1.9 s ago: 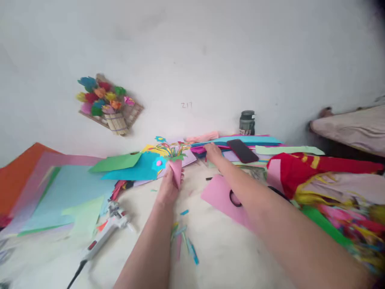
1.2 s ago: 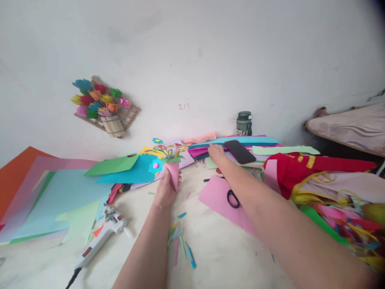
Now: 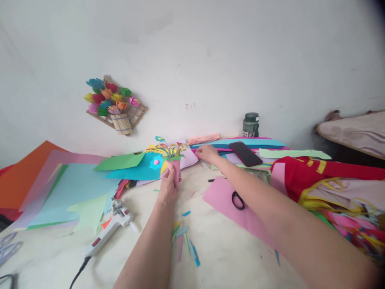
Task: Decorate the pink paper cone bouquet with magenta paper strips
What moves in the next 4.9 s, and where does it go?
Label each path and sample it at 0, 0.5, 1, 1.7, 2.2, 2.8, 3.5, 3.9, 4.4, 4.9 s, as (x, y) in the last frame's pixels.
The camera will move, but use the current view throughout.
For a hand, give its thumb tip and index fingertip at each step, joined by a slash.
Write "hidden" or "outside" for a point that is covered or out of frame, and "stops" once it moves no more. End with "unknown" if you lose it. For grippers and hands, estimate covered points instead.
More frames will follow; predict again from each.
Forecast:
pink paper cone bouquet: (174, 165) (170, 163) (169, 163) (179, 148) stops
left hand: (174, 166)/(176, 167) (168, 164)/(169, 165) (168, 164)/(168, 164) (171, 166)/(172, 162) (173, 166)/(175, 164) (173, 168)/(175, 165) (173, 167)/(175, 165) (173, 167)/(175, 165) (182, 165)/(185, 166) (202, 157)/(201, 156)
right hand: (199, 153)/(198, 156) (178, 166)/(174, 166) (169, 173)/(169, 167) (178, 152)/(181, 153) (178, 150)/(180, 151) (178, 149)/(179, 149) (178, 151)/(178, 152) (178, 152)/(179, 151) (213, 150)/(209, 147) (235, 158)/(244, 143)

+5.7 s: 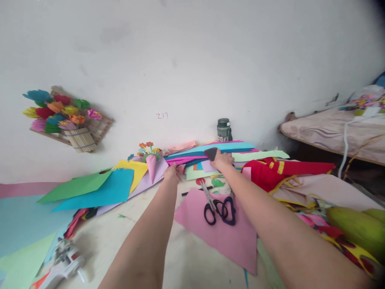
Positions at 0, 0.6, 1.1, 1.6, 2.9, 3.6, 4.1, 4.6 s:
magenta paper sheet: (182, 162) (181, 161) (182, 163) (184, 156) (184, 163) (183, 168) (182, 172) (182, 171)
left hand: (176, 163)/(176, 162) (180, 163)/(175, 163) (175, 162)/(172, 161) (183, 152)/(179, 156) (180, 167)/(178, 162) unknown
right hand: (211, 163)/(219, 152) (212, 161)/(220, 151) (212, 162)/(220, 151) (212, 161)/(220, 151) (211, 160)/(220, 150) (195, 157)/(194, 154) (187, 164)/(185, 160) (184, 163)/(183, 158)

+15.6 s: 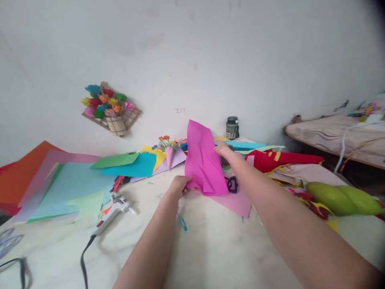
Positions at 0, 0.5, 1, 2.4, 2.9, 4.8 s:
left hand: (194, 176)/(192, 183) (181, 173)/(179, 179) (171, 186)/(162, 179) (182, 179)/(189, 183) (189, 176)/(189, 175) (179, 181)/(173, 174)

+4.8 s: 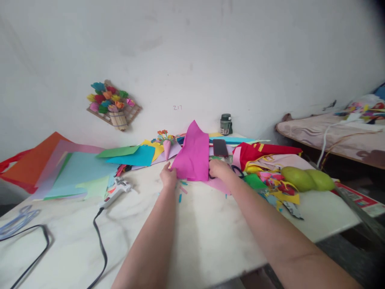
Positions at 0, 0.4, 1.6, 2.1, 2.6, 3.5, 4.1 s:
small black-handled scissors: (210, 167) (210, 167) (210, 167) (216, 174) (216, 157) (170, 189) (172, 188)
left hand: (174, 168)/(169, 163) (177, 168)/(172, 164) (177, 167)/(176, 165) (178, 167)/(176, 169) unknown

